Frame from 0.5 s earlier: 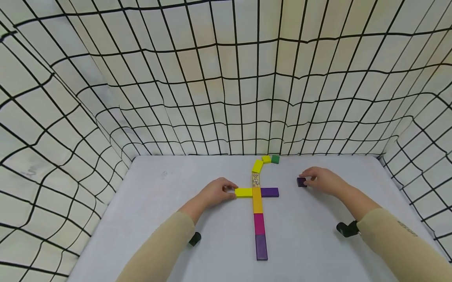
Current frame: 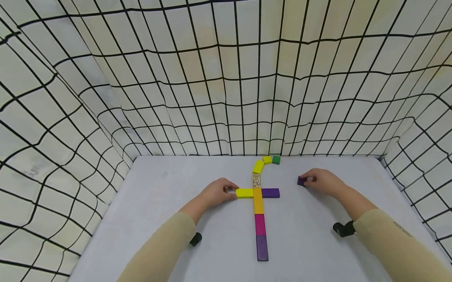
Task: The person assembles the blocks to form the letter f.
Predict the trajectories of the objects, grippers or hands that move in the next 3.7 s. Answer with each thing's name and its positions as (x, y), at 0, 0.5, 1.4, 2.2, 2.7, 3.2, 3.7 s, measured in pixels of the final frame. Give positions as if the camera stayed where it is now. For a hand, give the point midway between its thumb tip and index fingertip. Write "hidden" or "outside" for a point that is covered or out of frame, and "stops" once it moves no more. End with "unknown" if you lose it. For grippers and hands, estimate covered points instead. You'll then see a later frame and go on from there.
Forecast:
small dark purple block: (302, 181) (299, 180) (290, 174) (286, 167) (284, 165) stops
right hand: (293, 181) (291, 179) (282, 173) (279, 166) (277, 164) stops

